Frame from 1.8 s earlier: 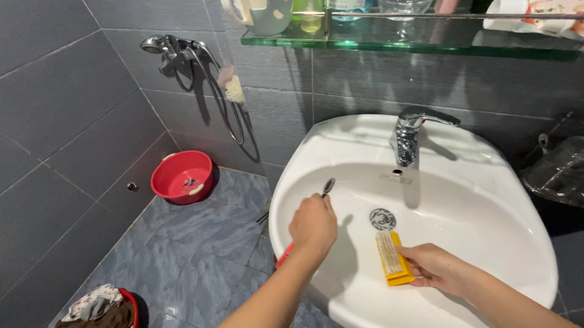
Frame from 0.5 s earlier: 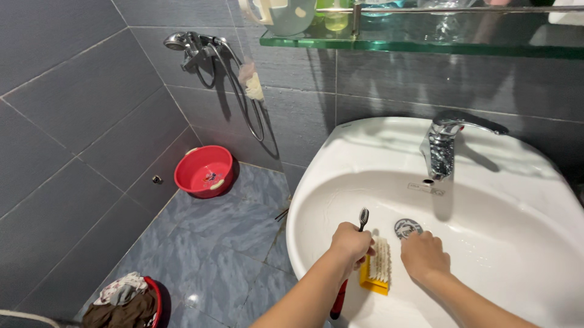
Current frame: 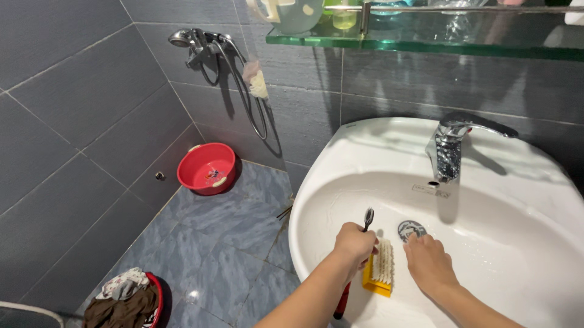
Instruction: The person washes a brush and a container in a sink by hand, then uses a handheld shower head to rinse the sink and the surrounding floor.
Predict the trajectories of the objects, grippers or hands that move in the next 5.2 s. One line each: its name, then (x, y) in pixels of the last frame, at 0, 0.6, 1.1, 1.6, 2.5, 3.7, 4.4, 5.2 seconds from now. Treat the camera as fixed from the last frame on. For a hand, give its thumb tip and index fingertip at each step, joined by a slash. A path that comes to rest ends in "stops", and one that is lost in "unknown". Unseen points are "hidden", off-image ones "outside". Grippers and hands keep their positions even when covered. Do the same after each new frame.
red and black toothbrush: (354, 263) (349, 264) (375, 254) (412, 238) (419, 238) (433, 244) (420, 232) (429, 216)
chrome sink faucet lever: (475, 124) (475, 124) (475, 124) (491, 120) (478, 119) stops
left hand: (370, 236)/(374, 244) (366, 236)/(369, 243) (391, 217)/(396, 225) (430, 194)/(436, 202) (426, 200)/(435, 211) (438, 199)/(444, 199) (428, 252)/(424, 259) (437, 221)/(436, 226)
right hand: (405, 247)/(413, 247) (418, 236)/(428, 235) (437, 216)/(443, 212) (484, 134)/(468, 112) (500, 172)/(477, 181) (453, 214)/(432, 224) (425, 170)/(419, 193) (429, 189)/(418, 187)

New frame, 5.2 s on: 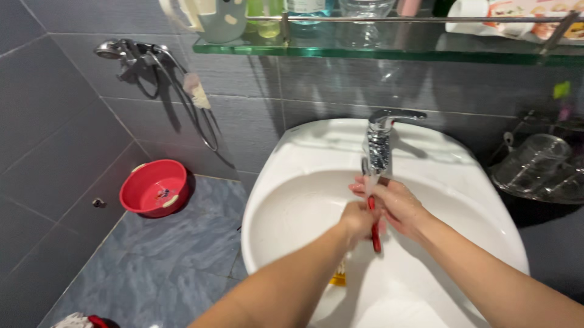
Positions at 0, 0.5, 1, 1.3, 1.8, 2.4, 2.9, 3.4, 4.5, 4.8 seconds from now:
red and black toothbrush: (371, 206) (345, 184) (314, 205) (333, 221) (344, 221) (340, 211) (341, 216) (357, 215) (358, 215) (343, 205)
yellow scrub brush: (339, 272) (339, 272) (353, 235) (362, 205) (367, 222) (359, 195) (367, 212) (377, 208) (374, 202) (359, 201)
left hand: (379, 210)/(380, 215) (352, 186)/(354, 189) (325, 207)/(324, 217) (344, 212)/(346, 221) (362, 215)/(359, 223) (364, 204)/(358, 200) (359, 197)/(357, 208) (372, 195)/(370, 200) (375, 199)/(370, 195) (369, 197)/(360, 192)
right hand: (367, 182)/(359, 181) (348, 239)/(349, 245) (353, 244)/(371, 225) (360, 214)/(372, 197) (378, 207)/(367, 218) (372, 203)/(367, 190) (371, 190)/(368, 202) (391, 201)/(384, 198) (398, 199)/(386, 199) (381, 195)/(364, 200)

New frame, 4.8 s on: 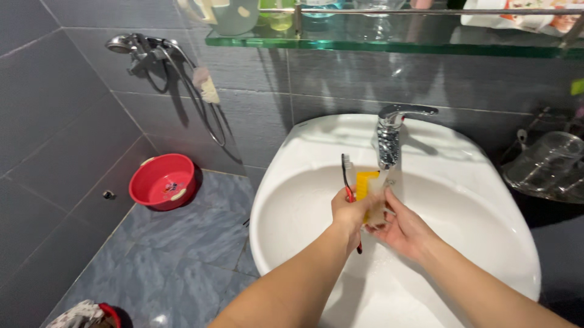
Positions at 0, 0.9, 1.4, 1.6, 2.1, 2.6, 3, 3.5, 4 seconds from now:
red and black toothbrush: (351, 200) (345, 207) (355, 218) (377, 210) (341, 204) (371, 213) (361, 205) (378, 212) (376, 203)
yellow scrub brush: (370, 196) (358, 185) (379, 187) (412, 203) (368, 194) (396, 191) (385, 201) (379, 189) (386, 185)
left hand: (377, 193)/(368, 188) (363, 186)/(355, 192) (355, 185)/(363, 198) (384, 180)/(390, 191) (351, 179)/(352, 189) (369, 181)/(379, 191) (372, 178)/(367, 183) (381, 177)/(385, 184) (400, 193)/(386, 181)
right hand: (389, 190)/(372, 196) (380, 186)/(371, 187) (395, 194)/(398, 181) (442, 208)/(431, 203) (383, 178)/(374, 183) (412, 187)/(402, 185) (400, 192)/(385, 193) (392, 192)/(393, 185) (437, 182)/(440, 161)

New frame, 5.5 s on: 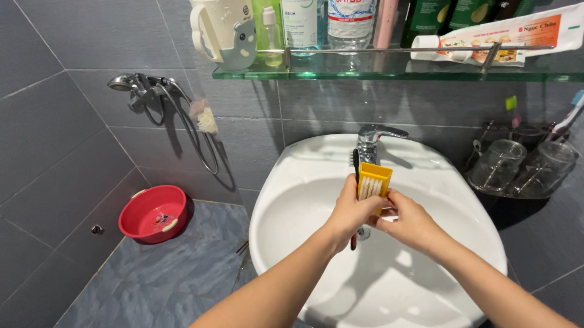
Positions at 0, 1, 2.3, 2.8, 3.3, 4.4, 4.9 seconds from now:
red and black toothbrush: (355, 199) (350, 223) outside outside outside outside outside
yellow scrub brush: (373, 187) (399, 221) outside outside outside outside outside
left hand: (382, 200)/(373, 183) (356, 205)/(370, 203) outside outside outside outside outside
right hand: (370, 220)/(375, 200) (376, 248)/(399, 239) outside outside outside outside outside

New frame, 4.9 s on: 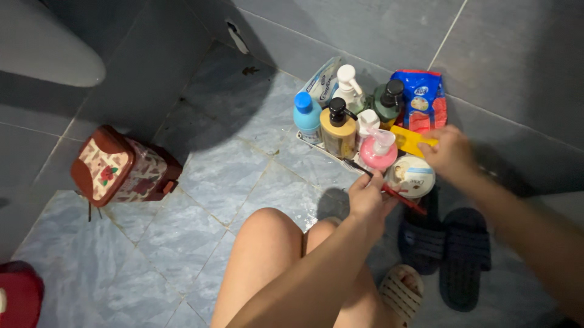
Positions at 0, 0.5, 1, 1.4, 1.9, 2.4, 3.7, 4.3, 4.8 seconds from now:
red and black toothbrush: (385, 187) (413, 194) (458, 130) (466, 132) (472, 119) (465, 113) hidden hidden hidden
left hand: (377, 172)/(385, 175) (419, 177)/(414, 175) (427, 193)/(425, 190) (420, 192)/(420, 189) (417, 187)/(419, 185) (413, 190)/(414, 188) outside outside outside/(63, 326)
right hand: (420, 146)/(426, 135) (423, 209)/(429, 197) (452, 137)/(454, 132) (459, 141)/(461, 139) (463, 126)/(468, 127) (466, 125)/(472, 115) outside (383, 170)/(380, 162) (142, 102)/(143, 100)

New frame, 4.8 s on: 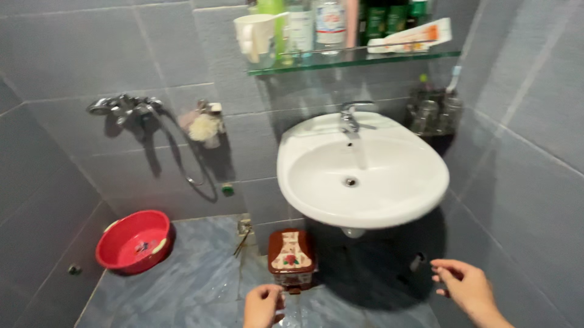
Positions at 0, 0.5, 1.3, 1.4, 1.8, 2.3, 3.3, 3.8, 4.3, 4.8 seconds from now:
chrome handheld shower head: (103, 106) (103, 106) (103, 106) (103, 106) (103, 106) (127, 99) (111, 65) (177, 131) (198, 166) (177, 178)
chrome shower mixer lever: (123, 116) (123, 116) (123, 116) (123, 116) (123, 116) (123, 116) (134, 106) (149, 107) (140, 103) (140, 103)
left hand: (279, 286)/(282, 289) (233, 248)/(239, 247) (129, 207)/(133, 205) (124, 183)/(129, 181) (130, 137)/(133, 138) (129, 101)/(132, 102) (145, 104)/(149, 113) (159, 105)/(164, 102) (123, 113)/(118, 109) (137, 121)/(138, 120)
right hand: (441, 268)/(434, 264) (315, 172)/(310, 173) (177, 171)/(175, 171) (160, 165)/(158, 165) (136, 126)/(136, 127) (140, 89)/(144, 81) (126, 76)/(128, 67) (193, 154)/(202, 139) (209, 195)/(220, 179) (184, 207)/(202, 189)

